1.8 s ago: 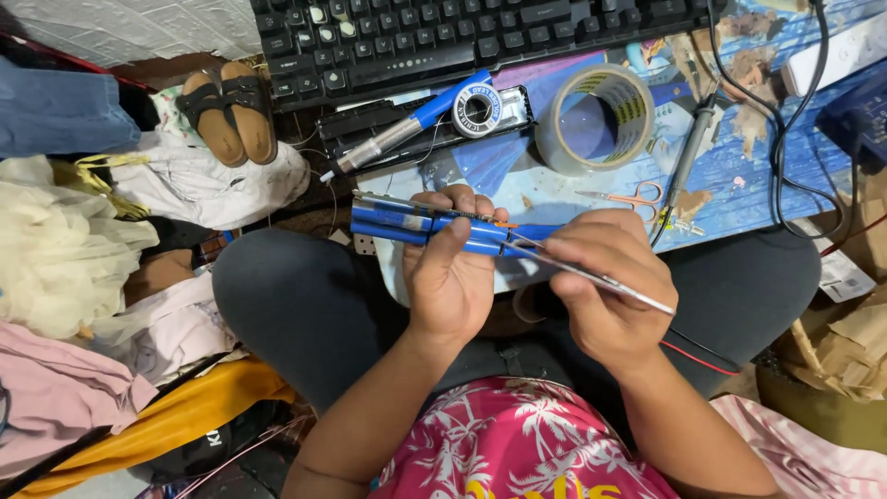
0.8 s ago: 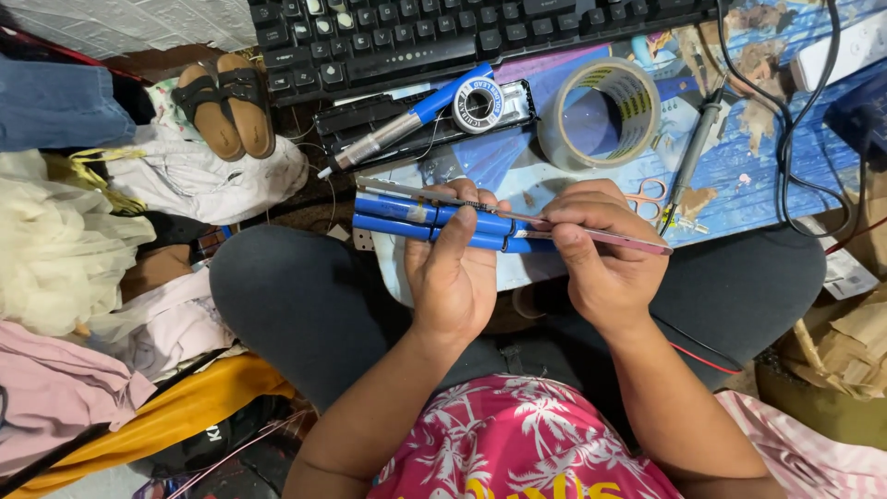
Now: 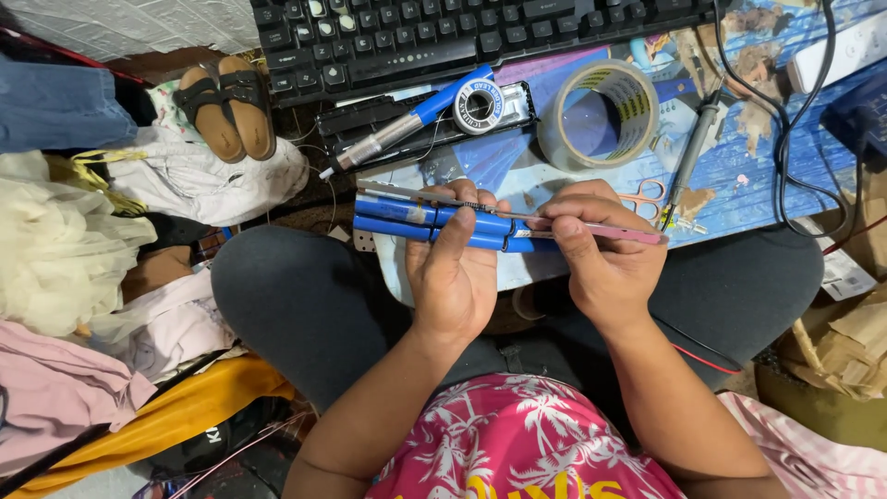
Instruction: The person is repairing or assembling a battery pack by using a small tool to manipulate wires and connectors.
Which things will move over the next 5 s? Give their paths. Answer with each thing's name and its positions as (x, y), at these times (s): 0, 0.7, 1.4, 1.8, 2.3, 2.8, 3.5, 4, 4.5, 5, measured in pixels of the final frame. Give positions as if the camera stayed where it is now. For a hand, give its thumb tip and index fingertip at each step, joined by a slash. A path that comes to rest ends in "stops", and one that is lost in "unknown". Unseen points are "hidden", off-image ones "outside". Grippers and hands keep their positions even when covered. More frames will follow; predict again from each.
pink tweezers: (582, 227) (584, 226) (583, 228) (580, 235) (574, 236) (573, 236) (572, 237) (570, 235) (572, 228) (649, 209)
left hand: (468, 210)/(452, 196) (468, 211)/(451, 195) (468, 211)/(450, 198) (467, 211)/(446, 197) (459, 210)/(436, 198) (454, 209)/(435, 202) (449, 210)/(433, 207) (446, 208)/(431, 206) (447, 207)/(431, 202) (469, 202)/(454, 190)
right hand: (560, 214)/(550, 212) (562, 215)/(550, 211) (559, 215)/(553, 208) (557, 215)/(556, 204) (555, 216)/(555, 203) (549, 216)/(550, 205) (544, 215)/(543, 204) (541, 215)/(538, 205) (552, 212)/(549, 203) (653, 216)/(633, 186)

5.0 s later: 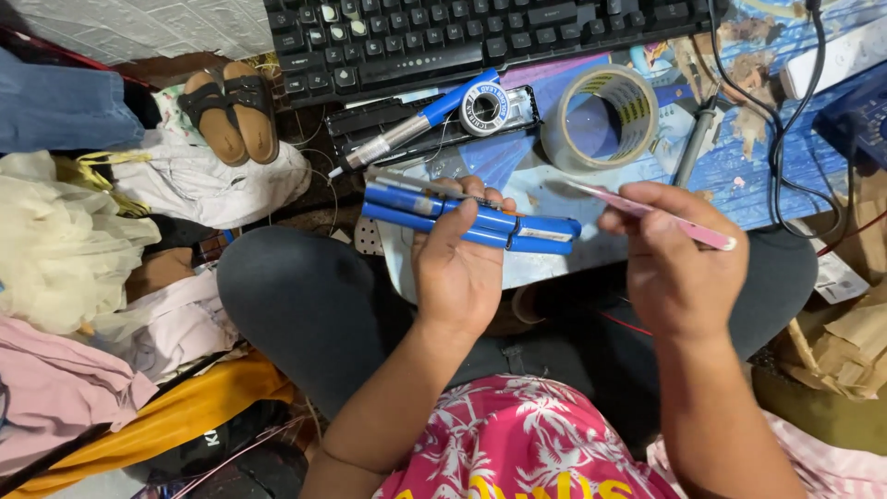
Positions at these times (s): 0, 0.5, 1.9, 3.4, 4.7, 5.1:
pink tweezers: (647, 213) (623, 230) (576, 218) (567, 241) (568, 230) (566, 230)
right hand: (651, 220)/(631, 191) (622, 238)/(642, 233) (549, 218)/(545, 216) (548, 229)/(538, 224) (547, 223)/(545, 218) (541, 223)/(542, 217)

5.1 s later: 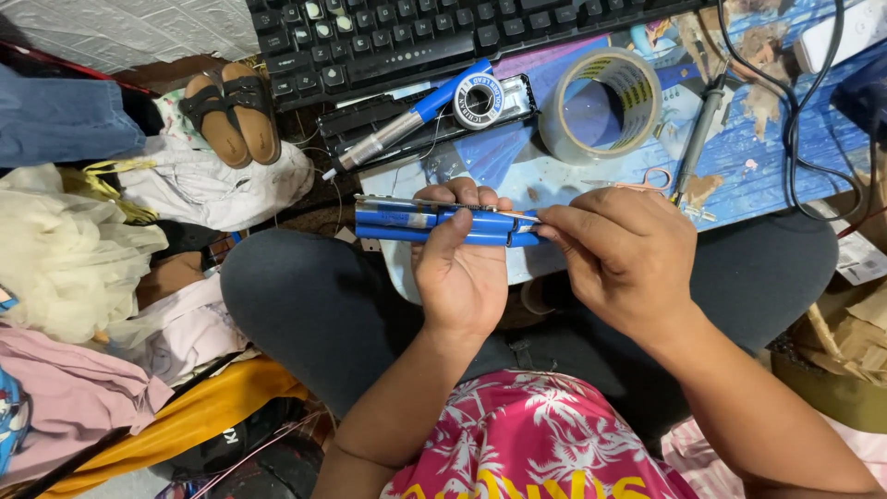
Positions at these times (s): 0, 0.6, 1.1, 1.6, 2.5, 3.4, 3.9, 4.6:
pink tweezers: (568, 226) (569, 229) (568, 232) (579, 210) (560, 210) (559, 217) (558, 227) (556, 232)
left hand: (466, 217)/(449, 203) (465, 217)/(447, 202) (471, 220)/(454, 206) (462, 201)/(446, 188) (463, 199)/(445, 182) (464, 198)/(447, 188) stops
right hand: (542, 220)/(543, 213) (544, 224)/(541, 217) (543, 226)/(537, 220) (575, 209)/(559, 196) (562, 210)/(546, 201) (563, 214)/(538, 202) (572, 232)/(539, 212) (576, 232)/(537, 216)

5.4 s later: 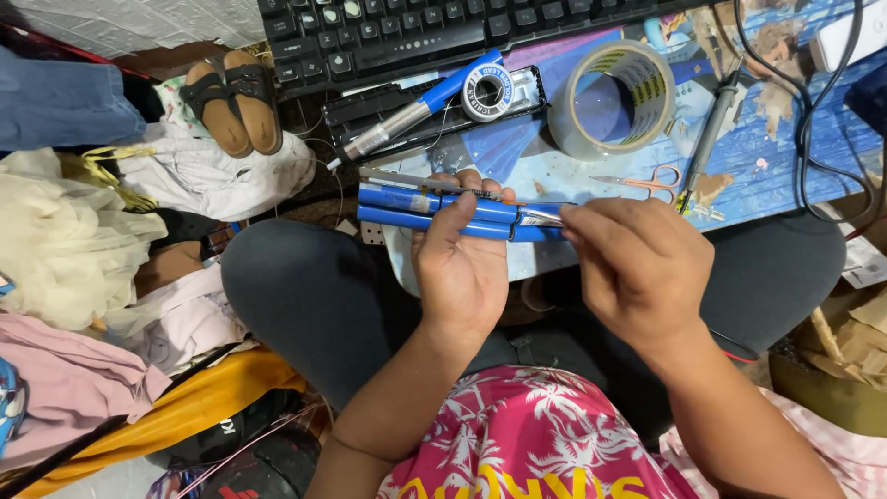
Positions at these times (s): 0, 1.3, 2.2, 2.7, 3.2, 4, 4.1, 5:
blue battery pack with circuit board: (471, 215) (472, 231) (481, 213) stops
pink tweezers: (585, 226) hidden (606, 229) (602, 200) (601, 190) stops
left hand: (471, 200)/(453, 186) (458, 223)/(441, 209) (495, 216)/(467, 189) (495, 216)/(470, 189) (496, 218)/(464, 190) (501, 220)/(467, 192) (499, 219)/(468, 192) (479, 210)/(459, 195)
right hand: (577, 225)/(567, 212) (561, 251)/(594, 170) (569, 222)/(562, 200) (568, 193)/(571, 187) (567, 184)/(570, 180) (566, 176)/(561, 180) stops

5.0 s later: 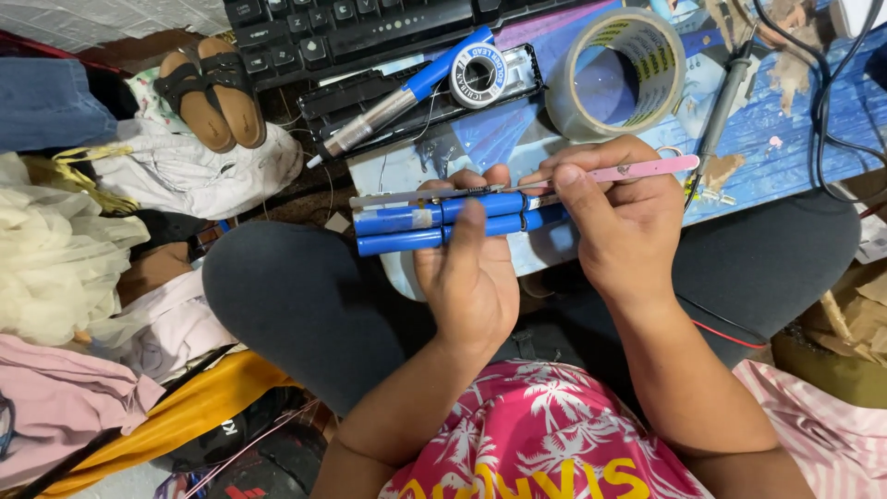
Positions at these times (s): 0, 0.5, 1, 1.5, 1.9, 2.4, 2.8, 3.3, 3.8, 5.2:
blue battery pack with circuit board: (481, 216) (488, 213) (489, 216) (489, 217) (489, 218) (491, 219) (491, 221) (494, 227) (496, 232) (502, 239)
pink tweezers: (604, 175) (613, 179) (609, 176) (610, 175) (609, 177) (614, 187) (615, 187) (618, 179) (628, 178) (644, 192)
left hand: (473, 209)/(451, 193) (475, 197)/(457, 193) (474, 199)/(457, 195) (471, 199)/(457, 196) (471, 201)/(457, 198) (473, 207)/(455, 198) (472, 210)/(455, 202) (471, 215)/(457, 208) (475, 222)/(459, 212) (479, 225)/(465, 213)
right hand: (563, 166)/(561, 168) (575, 169)/(581, 166) (574, 166)/(573, 165) (571, 166)/(573, 164) (572, 169)/(575, 166) (578, 177)/(587, 172) (577, 178)/(582, 173) (578, 176)/(580, 167) (582, 177)/(589, 163) (603, 204)/(600, 181)

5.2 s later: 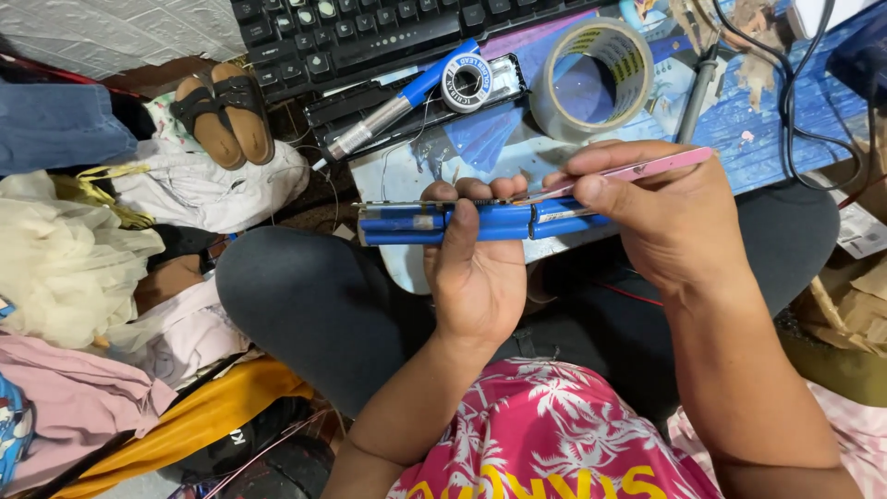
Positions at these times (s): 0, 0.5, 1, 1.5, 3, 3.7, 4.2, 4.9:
blue battery pack with circuit board: (486, 220) (470, 212) (466, 227) (468, 225) (465, 214) (479, 184) (481, 196) (472, 195)
pink tweezers: (614, 175) (603, 266) (548, 282) (540, 278) (669, 227) (622, 238) (578, 251) (557, 244)
left hand: (466, 208)/(453, 199) (457, 207)/(440, 204) (469, 221)/(447, 219) (473, 218)/(452, 218) (455, 200)/(440, 191) (505, 171)/(492, 170) (508, 184)/(509, 173) (497, 181)/(500, 169)
right hand: (577, 187)/(576, 167) (556, 242)/(560, 230) (511, 258)/(521, 241) (505, 255)/(516, 239) (656, 219)/(632, 198) (631, 250)/(628, 218) (572, 258)/(568, 240) (551, 246)/(548, 239)

